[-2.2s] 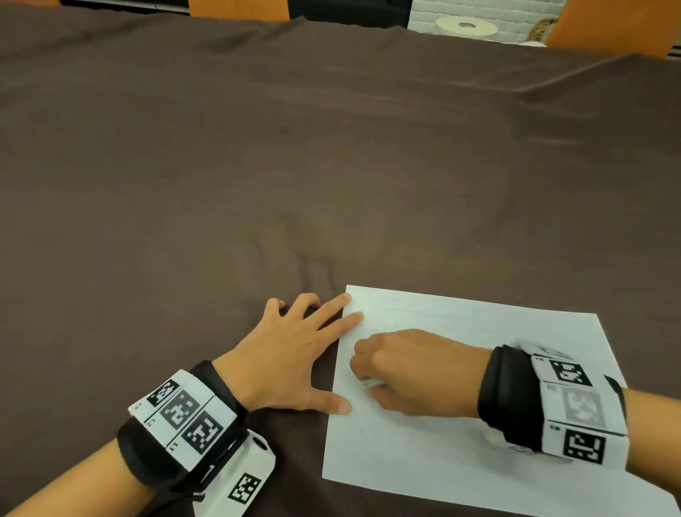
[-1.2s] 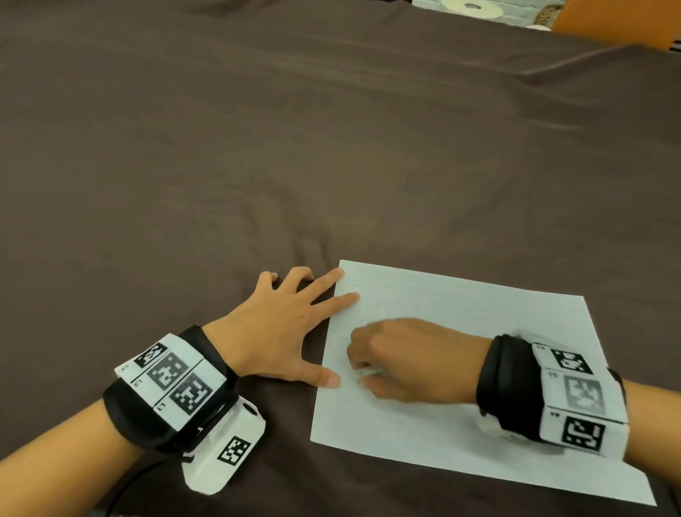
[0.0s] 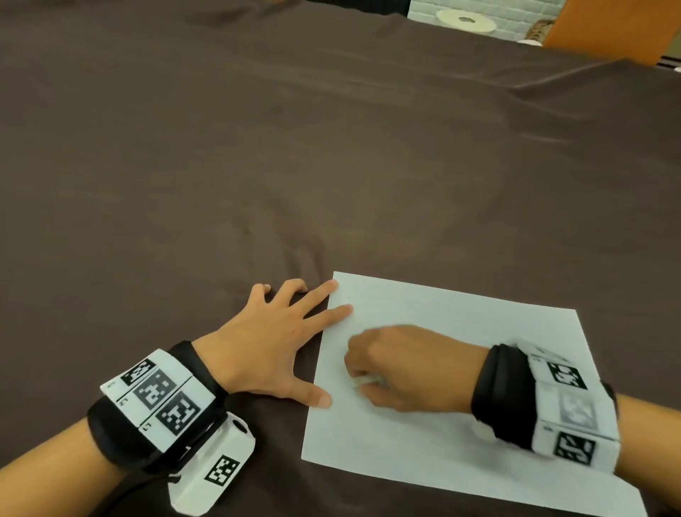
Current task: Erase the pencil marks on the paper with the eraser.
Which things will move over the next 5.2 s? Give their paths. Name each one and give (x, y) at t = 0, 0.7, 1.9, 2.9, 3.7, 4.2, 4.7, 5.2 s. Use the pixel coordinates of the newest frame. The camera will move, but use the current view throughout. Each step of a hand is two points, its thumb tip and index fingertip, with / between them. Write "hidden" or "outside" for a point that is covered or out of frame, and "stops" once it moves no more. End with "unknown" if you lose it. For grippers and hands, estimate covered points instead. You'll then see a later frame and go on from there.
small white eraser: (367, 381) (366, 362) (367, 343) (371, 317) (367, 321) (380, 293) (378, 304) (372, 316)
left hand: (332, 401)/(354, 301) (333, 402)/(354, 302) (331, 403)/(354, 302) (333, 399)/(345, 292) stops
right hand: (361, 385)/(370, 382) (365, 367)/(373, 363) (366, 348)/(374, 346) (368, 322)/(375, 320) (368, 327)/(377, 324) (379, 295)/(389, 296) (377, 306)/(387, 308) (374, 318)/(383, 318)

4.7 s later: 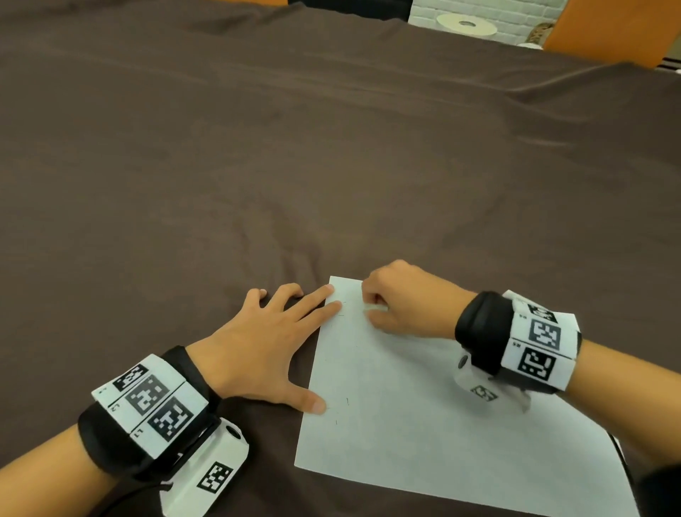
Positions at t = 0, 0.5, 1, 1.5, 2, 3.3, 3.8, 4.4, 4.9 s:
small white eraser: (375, 308) (369, 320) (361, 306) (361, 352) (369, 297) (376, 309) (393, 291) (391, 298) (373, 326)
right hand: (374, 311)/(383, 312) (370, 323)/(379, 323) (359, 308)/(365, 310) (362, 357)/(371, 356) (364, 300)/(373, 301) (374, 310)/(385, 313) (392, 289)/(402, 294) (388, 296)/(400, 300) (369, 323)/(381, 324)

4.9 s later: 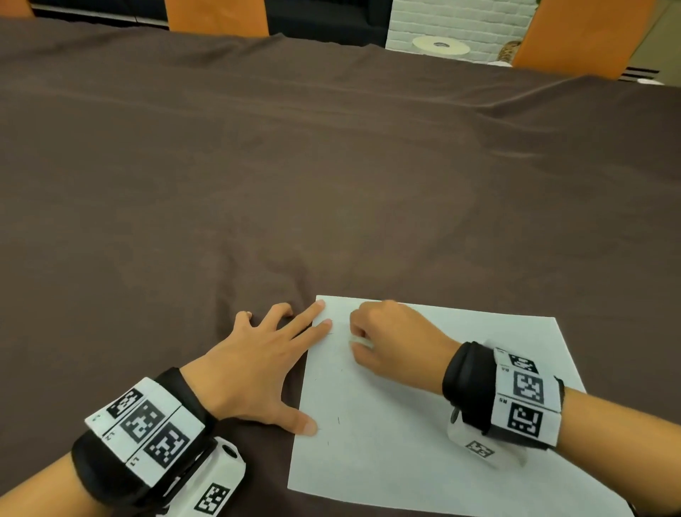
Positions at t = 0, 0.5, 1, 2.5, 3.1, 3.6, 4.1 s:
small white eraser: (361, 341) (363, 342) (379, 317) (344, 333) (346, 364) (362, 329) (356, 382)
left hand: (320, 428)/(332, 316) (334, 408)/(333, 321) (335, 412)/(344, 313) (337, 412)/(330, 307) (334, 413)/(321, 310) (334, 413)/(329, 300) (333, 412)/(328, 299)
right hand: (356, 339)/(368, 339) (360, 337)/(372, 338) (375, 313)/(385, 314) (339, 332)/(351, 335) (339, 363)/(350, 363) (358, 322)/(367, 324) (350, 380)/(361, 381)

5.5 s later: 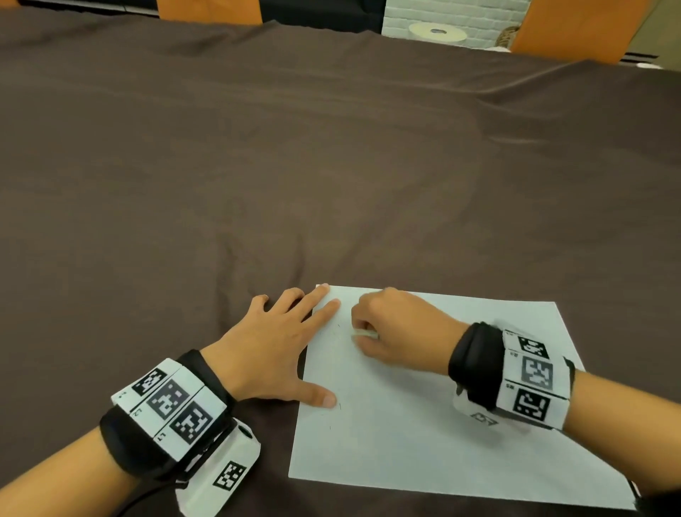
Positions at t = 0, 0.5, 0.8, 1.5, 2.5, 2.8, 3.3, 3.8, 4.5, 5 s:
small white eraser: (364, 334) (360, 347) (365, 327) (373, 304) (385, 295) (382, 298) (357, 328) (380, 299) (374, 323) (354, 369)
right hand: (357, 328)/(371, 330) (356, 346)/(369, 346) (358, 326)/(371, 327) (366, 300)/(380, 302) (381, 292)/(393, 290) (377, 295)/(390, 292) (354, 329)/(366, 322) (374, 298)/(384, 291) (369, 320)/(376, 314) (348, 371)/(357, 361)

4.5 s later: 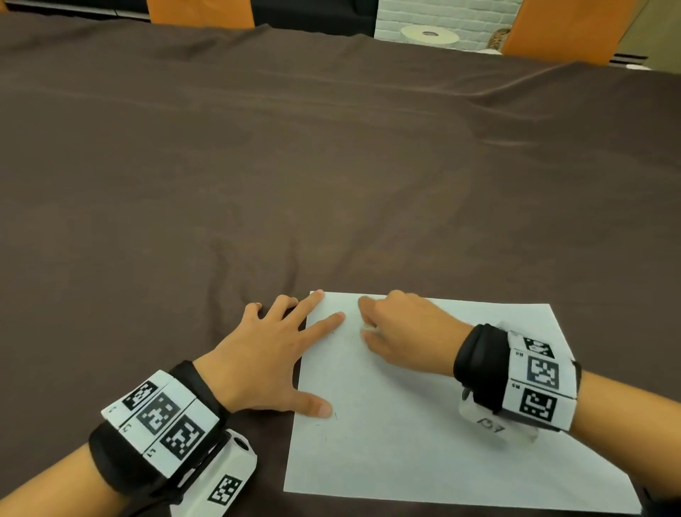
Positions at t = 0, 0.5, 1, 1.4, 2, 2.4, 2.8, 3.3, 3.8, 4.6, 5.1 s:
small white eraser: (369, 329) (349, 378) (368, 345) (363, 344) (370, 347) (380, 331) (376, 347) (370, 372) (375, 346) (357, 396) (367, 359)
right hand: (364, 327)/(371, 320) (344, 379)/(352, 370) (363, 344)/(372, 334) (358, 341)/(359, 329) (364, 346)/(374, 337) (375, 326)/(383, 322) (373, 345)/(381, 336) (367, 367)/(377, 359) (372, 346)/(378, 337) (355, 391)/(364, 385) (364, 360)/(371, 354)

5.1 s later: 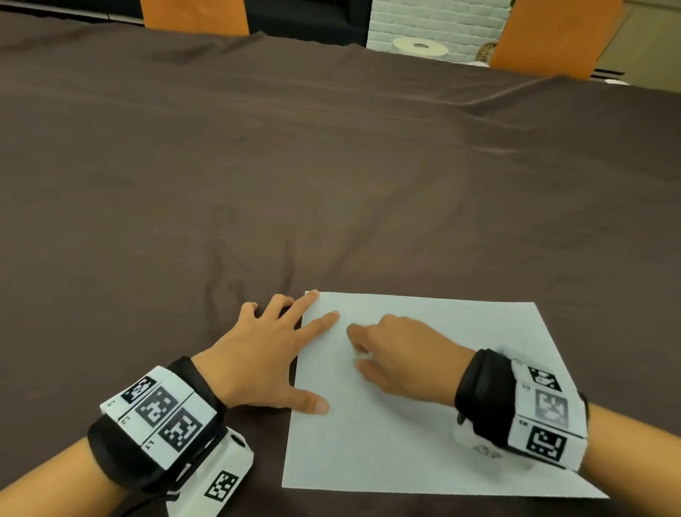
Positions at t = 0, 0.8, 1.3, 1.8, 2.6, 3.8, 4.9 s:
small white eraser: (362, 356) (354, 410) (365, 364) (341, 433) (352, 386) (372, 386) (339, 455)
left hand: (330, 407)/(339, 308) (322, 424)/(338, 308) (324, 446)/(343, 333) (321, 460)/(342, 335) (320, 465)/(340, 335) (320, 464)/(350, 343) (319, 468)/(348, 343)
right hand: (359, 357)/(366, 351) (348, 406)/(358, 399) (360, 359)/(365, 354) (333, 434)/(333, 421) (341, 388)/(344, 381) (362, 390)/(366, 379) (332, 458)/(342, 442)

